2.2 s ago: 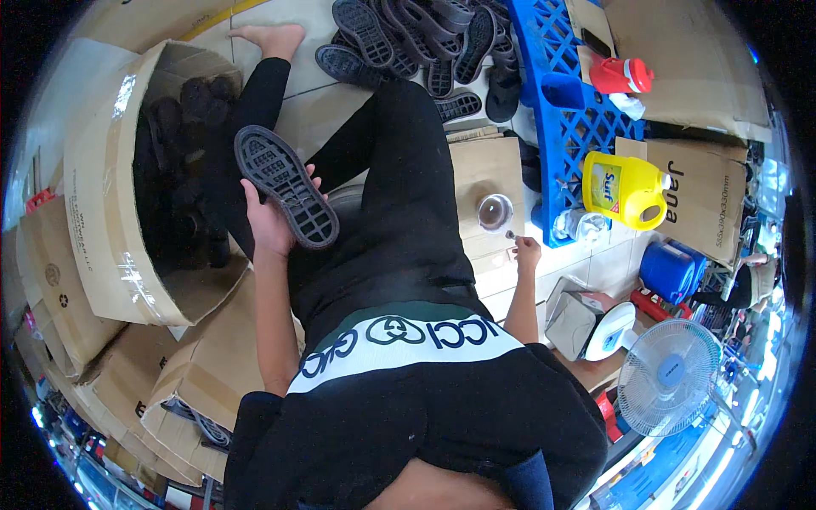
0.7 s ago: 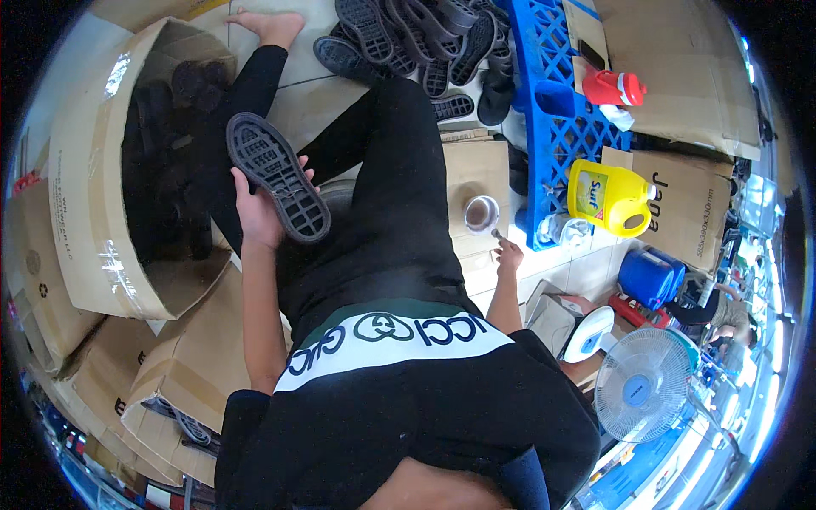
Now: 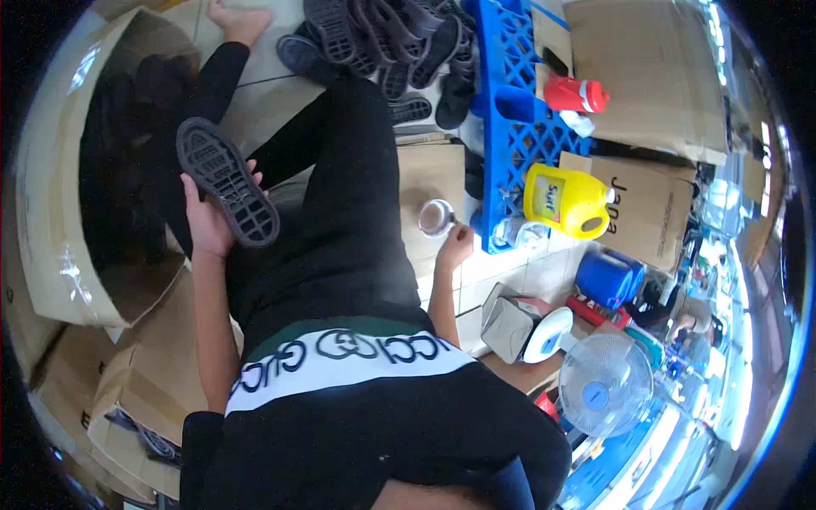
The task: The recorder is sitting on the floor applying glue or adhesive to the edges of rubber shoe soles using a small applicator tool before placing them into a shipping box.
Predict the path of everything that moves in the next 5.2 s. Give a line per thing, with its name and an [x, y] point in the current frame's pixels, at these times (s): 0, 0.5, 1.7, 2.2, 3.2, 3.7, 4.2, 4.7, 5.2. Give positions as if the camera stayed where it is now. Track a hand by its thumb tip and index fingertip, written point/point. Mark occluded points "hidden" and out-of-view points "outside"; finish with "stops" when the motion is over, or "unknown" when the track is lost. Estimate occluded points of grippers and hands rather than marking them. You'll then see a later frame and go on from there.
dark rubber shoe sole: [228, 182] [273, 150] [242, 129] [263, 126] [282, 121] [270, 115] [260, 120] [252, 124] [250, 127]
small glue applicator: [453, 222] [325, 109] [242, 203] [224, 78] [239, 59] [271, 158] [252, 184] [203, 162] [241, 175]
left hand: [183, 175]/[233, 153] [193, 156]/[259, 134] [153, 147]/[227, 105] [161, 137]/[244, 102] [185, 126]/[258, 103] [175, 128]/[238, 99] [158, 141]/[221, 100] [155, 147]/[206, 105] [150, 146]/[211, 105]
right hand: [460, 218]/[460, 221] [361, 101]/[348, 109] [258, 192]/[259, 184] [258, 89]/[255, 75] [267, 77]/[265, 66] [300, 163]/[292, 153] [283, 191]/[279, 178] [243, 176]/[223, 165] [277, 183]/[265, 172]

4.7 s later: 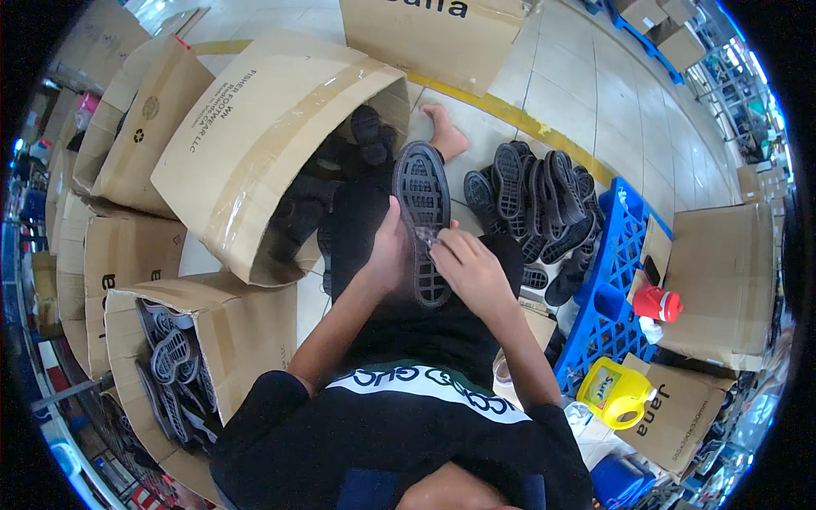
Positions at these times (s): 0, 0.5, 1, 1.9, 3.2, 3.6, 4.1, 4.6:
dark rubber shoe sole: [423, 223] [421, 223] [421, 223] [493, 175] stops
small glue applicator: [427, 237] [442, 263] [443, 299] [497, 276] [503, 287] [504, 281] [512, 278] [510, 278]
dark rubber shoe sole: [481, 200] [481, 200] [481, 200] [481, 200] [456, 183] [458, 173] [460, 183] [458, 188]
left hand: [392, 195]/[439, 200] [390, 192]/[442, 203] [399, 193]/[449, 210] [466, 175]/[466, 179] [461, 222]/[447, 188] [454, 184]/[459, 189] [454, 207]/[447, 212] [462, 130]/[436, 111]
right hand: [445, 264]/[441, 250] [460, 283]/[460, 272] [462, 317]/[459, 305] [505, 286]/[502, 283] [513, 295]/[510, 294] [513, 289]/[509, 289] [521, 290]/[517, 289] [520, 289]/[516, 288]

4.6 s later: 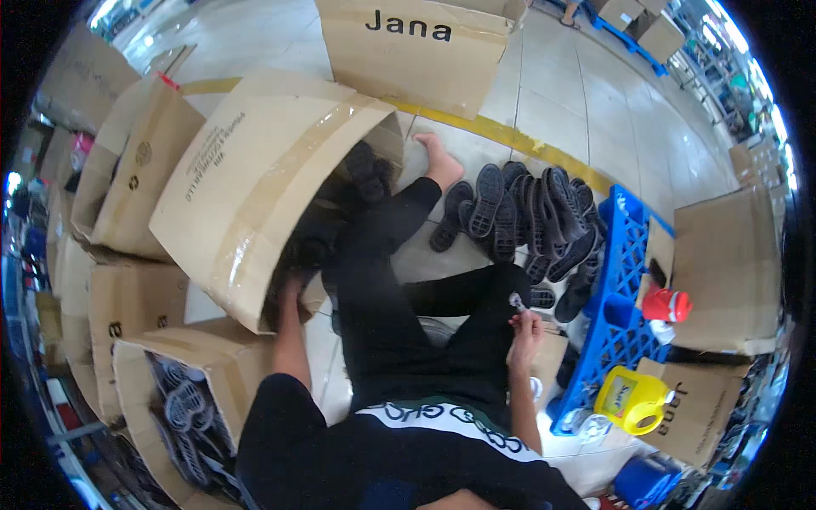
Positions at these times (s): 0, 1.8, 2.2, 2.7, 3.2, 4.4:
small glue applicator: [518, 303] [527, 313] [535, 389] [569, 340] [550, 255] [524, 248]
dark rubber shoe sole: hidden hidden [305, 298] [508, 299] [503, 297] [476, 280]
left hand: [455, 156]/[427, 139] [299, 274]/[304, 273] [287, 304]/[305, 306] [488, 276]/[515, 303] [480, 279]/[514, 302] [446, 257]/[493, 269]
right hand: [529, 313]/[524, 313] [537, 325]/[532, 320] [539, 393]/[532, 392] [574, 353]/[564, 349] [565, 269]/[551, 269] [537, 270]/[543, 263]

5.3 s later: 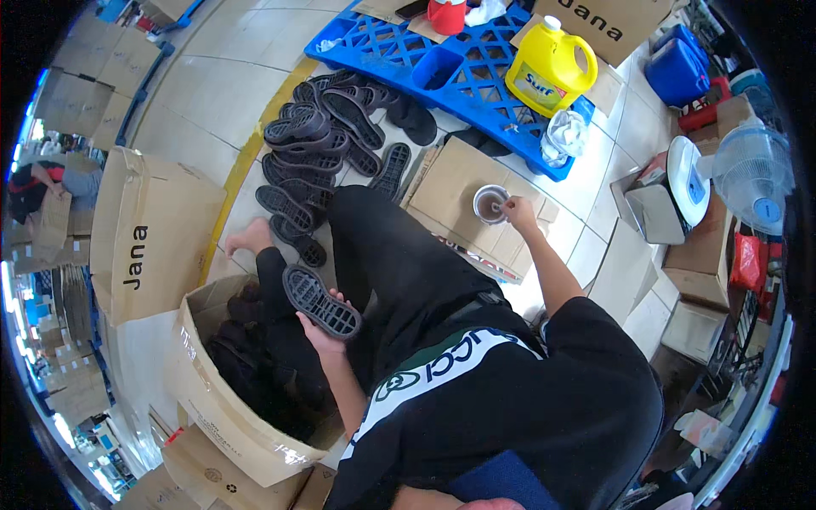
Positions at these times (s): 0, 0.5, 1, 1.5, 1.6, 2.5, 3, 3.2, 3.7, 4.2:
small glue applicator: [498, 207] [500, 203] [500, 206] [517, 206] [523, 209] [529, 178] [299, 231] [261, 260] [260, 262] [317, 331]
dark rubber shoe sole: [321, 301] [319, 303] [319, 303] [320, 304] [321, 302] [318, 305] [316, 298] [307, 294] [306, 294] [282, 303]
left hand: [297, 313]/[323, 287] [295, 316]/[318, 289] [296, 317]/[318, 289] [297, 317]/[319, 290] [296, 315]/[318, 289] [297, 319]/[316, 293] [293, 315]/[317, 281] [285, 315]/[309, 277] [284, 314]/[309, 275] [264, 325]/[282, 286]
right hand: [502, 206]/[504, 207] [504, 202]/[508, 202] [503, 203]/[507, 204] [528, 203]/[529, 207] [527, 207]/[529, 210] [528, 180]/[531, 176] [312, 222]/[312, 230] [268, 248]/[276, 257] [265, 252]/[274, 261] [323, 319]/[322, 317]

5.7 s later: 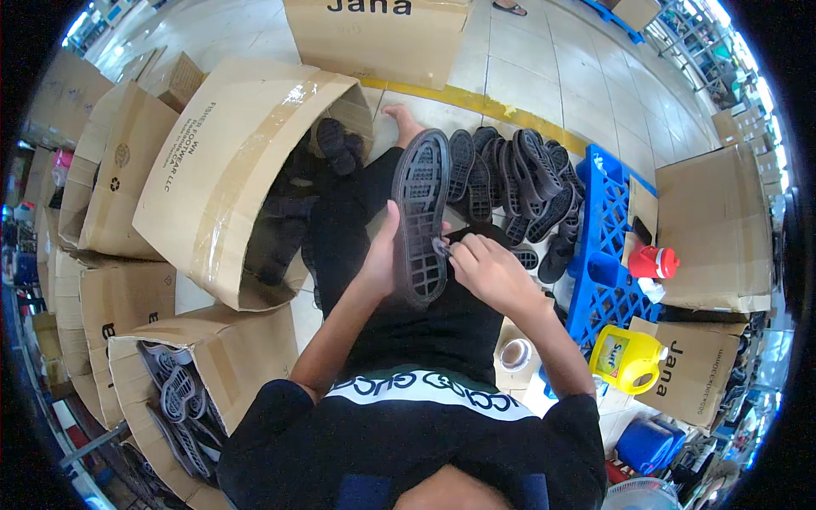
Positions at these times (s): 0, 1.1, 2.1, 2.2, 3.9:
small glue applicator: [442, 246] [419, 274] [467, 266] [467, 271] [504, 281]
dark rubber shoe sole: [421, 217] [410, 208] [450, 221] [449, 222] [465, 159]
left hand: [388, 199]/[438, 207] [369, 194]/[424, 195] [440, 197]/[471, 218] [441, 197]/[471, 218] [279, 261]/[270, 238]
right hand: [457, 264]/[460, 254] [450, 302]/[438, 287] [481, 299]/[482, 285] [480, 301]/[481, 287] [505, 286]/[502, 286]

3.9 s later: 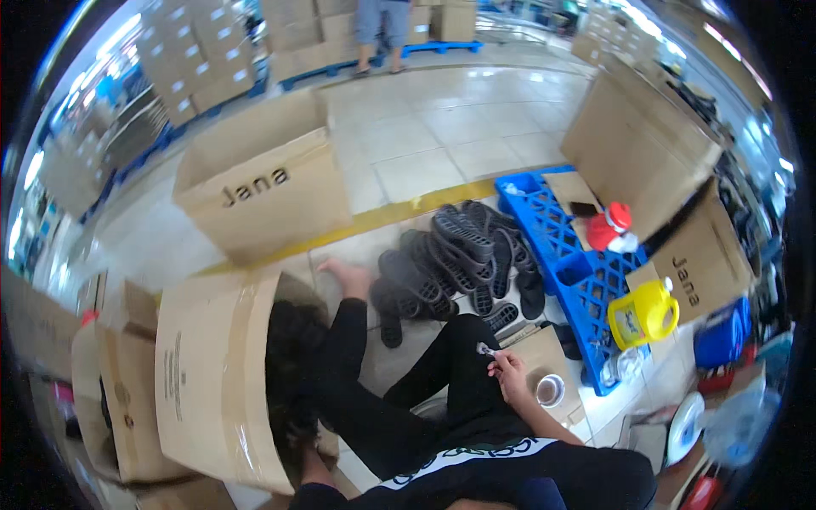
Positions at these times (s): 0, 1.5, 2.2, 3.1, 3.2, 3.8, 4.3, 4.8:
small glue applicator: [487, 351] [540, 391] [564, 404] [402, 325] [401, 322] [402, 329] [426, 416] [379, 323]
dark rubber shoe sole: hidden [337, 416] [325, 416] [406, 364] [408, 363] [417, 366] [390, 366] [399, 370]
left hand: [306, 444]/[287, 430] [331, 439]/[335, 426] [317, 416]/[311, 412] [373, 379]/[415, 352] [375, 379]/[415, 352] [388, 379]/[428, 359] [358, 375]/[400, 354] [365, 376]/[408, 356]
right hand: [491, 353]/[488, 355] [544, 389]/[545, 391] [566, 401]/[568, 404] [422, 321]/[417, 328] [420, 321]/[417, 328] [421, 326]/[417, 333] [443, 412]/[439, 406] [403, 326]/[398, 318]

